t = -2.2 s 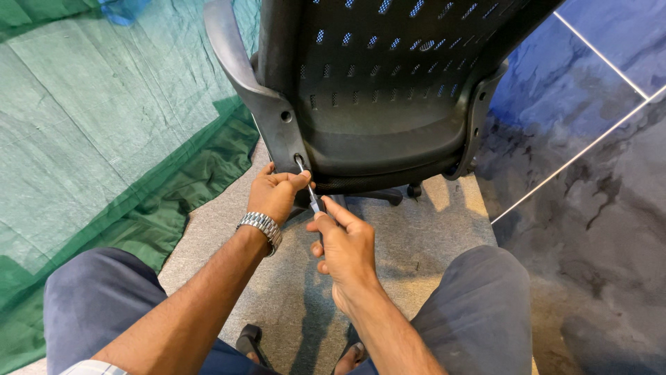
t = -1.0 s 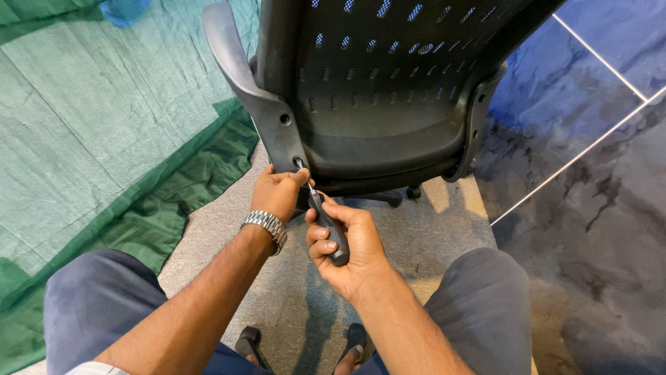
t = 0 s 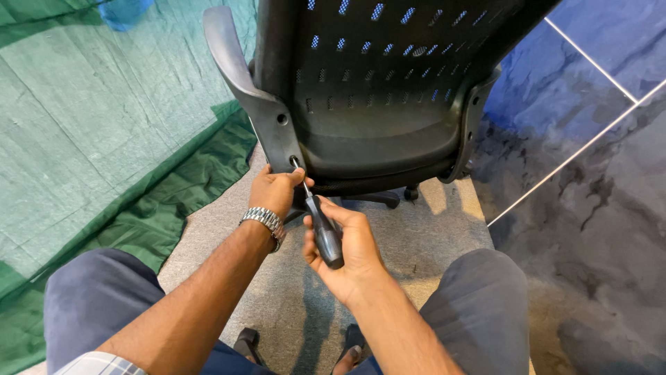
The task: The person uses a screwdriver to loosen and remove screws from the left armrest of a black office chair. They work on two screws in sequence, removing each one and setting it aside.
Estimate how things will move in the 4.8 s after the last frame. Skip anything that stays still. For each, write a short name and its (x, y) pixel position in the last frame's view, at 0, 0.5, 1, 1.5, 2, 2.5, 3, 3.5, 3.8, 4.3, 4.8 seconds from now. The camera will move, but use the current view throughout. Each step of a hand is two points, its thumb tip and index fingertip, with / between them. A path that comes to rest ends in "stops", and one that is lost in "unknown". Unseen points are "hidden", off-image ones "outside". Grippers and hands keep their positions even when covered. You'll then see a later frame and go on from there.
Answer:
left hand: (301, 169)/(295, 166) (295, 166)/(302, 172) (302, 164)/(303, 180) (298, 161)/(299, 169) (295, 163)/(298, 179) (283, 145)/(280, 156) (285, 145)/(279, 157) (284, 145)/(279, 157) (281, 144)/(271, 147) (290, 166)/(286, 187) (307, 178)/(302, 187)
right hand: (323, 204)/(311, 193) (310, 210)/(308, 188) (306, 211)/(312, 194) (314, 201)/(309, 183) (301, 209)/(308, 184) (318, 204)/(309, 207) (326, 205)/(315, 201) (311, 210)/(315, 188) (328, 209)/(310, 215) (311, 220)/(320, 196) (321, 204)/(306, 219)

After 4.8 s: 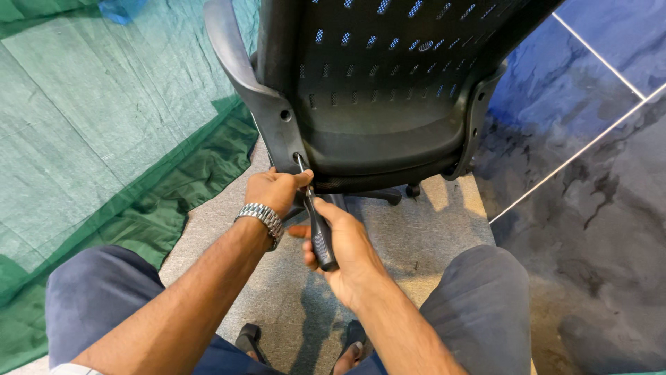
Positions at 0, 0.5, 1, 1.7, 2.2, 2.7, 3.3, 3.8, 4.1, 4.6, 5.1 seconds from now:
left hand: (307, 173)/(302, 182) (314, 176)/(301, 199) (305, 171)/(304, 184) (314, 178)/(293, 203) (310, 168)/(293, 173) (315, 172)/(299, 189) (308, 169)/(299, 182) (302, 165)/(301, 177) (301, 165)/(299, 169) (299, 168)/(301, 182) (304, 166)/(301, 178)
right hand: (321, 199)/(306, 214) (308, 214)/(322, 201) (323, 201)/(301, 214) (323, 198)/(314, 210) (320, 200)/(306, 205) (306, 213)/(322, 194) (320, 199)/(308, 189) (307, 205)/(321, 192) (318, 200)/(309, 201) (316, 201)/(305, 192) (322, 189)/(303, 205)

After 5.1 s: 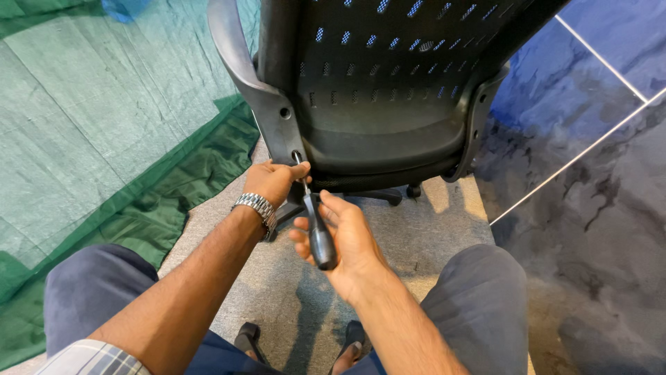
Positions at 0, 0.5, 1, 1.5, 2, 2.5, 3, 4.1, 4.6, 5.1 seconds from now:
left hand: (306, 166)/(303, 178) (304, 162)/(304, 177) (307, 161)/(306, 176) (303, 164)/(300, 175) (308, 164)/(302, 180) (305, 161)/(301, 174) (306, 161)/(302, 174) (303, 161)/(306, 171) (320, 191)/(310, 206) (304, 191)/(305, 204)
right hand: (324, 189)/(305, 205) (322, 201)/(309, 206) (309, 215)/(324, 198) (320, 201)/(307, 208) (306, 202)/(317, 175) (324, 196)/(314, 187) (317, 204)/(321, 190) (327, 193)/(310, 186) (309, 212)/(336, 175) (326, 203)/(300, 209)

